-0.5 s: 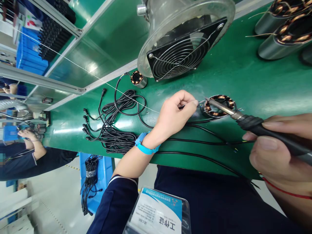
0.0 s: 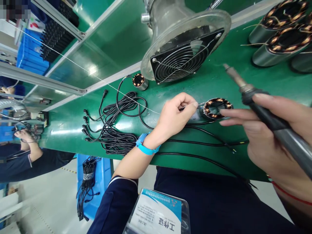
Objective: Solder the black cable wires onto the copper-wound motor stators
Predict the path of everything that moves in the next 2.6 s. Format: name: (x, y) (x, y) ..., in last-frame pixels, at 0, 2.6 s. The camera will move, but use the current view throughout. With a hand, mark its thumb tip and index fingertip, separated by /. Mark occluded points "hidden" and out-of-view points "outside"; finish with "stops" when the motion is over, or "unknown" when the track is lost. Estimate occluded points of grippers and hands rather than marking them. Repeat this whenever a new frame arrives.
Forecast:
soldering iron: (267, 117) (265, 123)
left hand: (197, 103)/(194, 108) (199, 114)/(196, 118)
right hand: (242, 119)/(252, 93) (235, 127)/(250, 100)

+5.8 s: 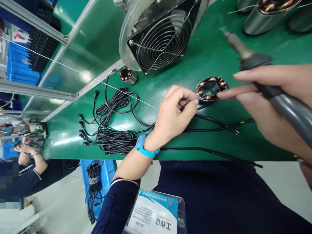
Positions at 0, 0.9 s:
soldering iron: (271, 88) (232, 86)
thin silver solder wire: (112, 87) (101, 82)
left hand: (194, 98)/(194, 102) (197, 107)/(192, 104)
right hand: (233, 99)/(229, 76) (205, 99)/(201, 72)

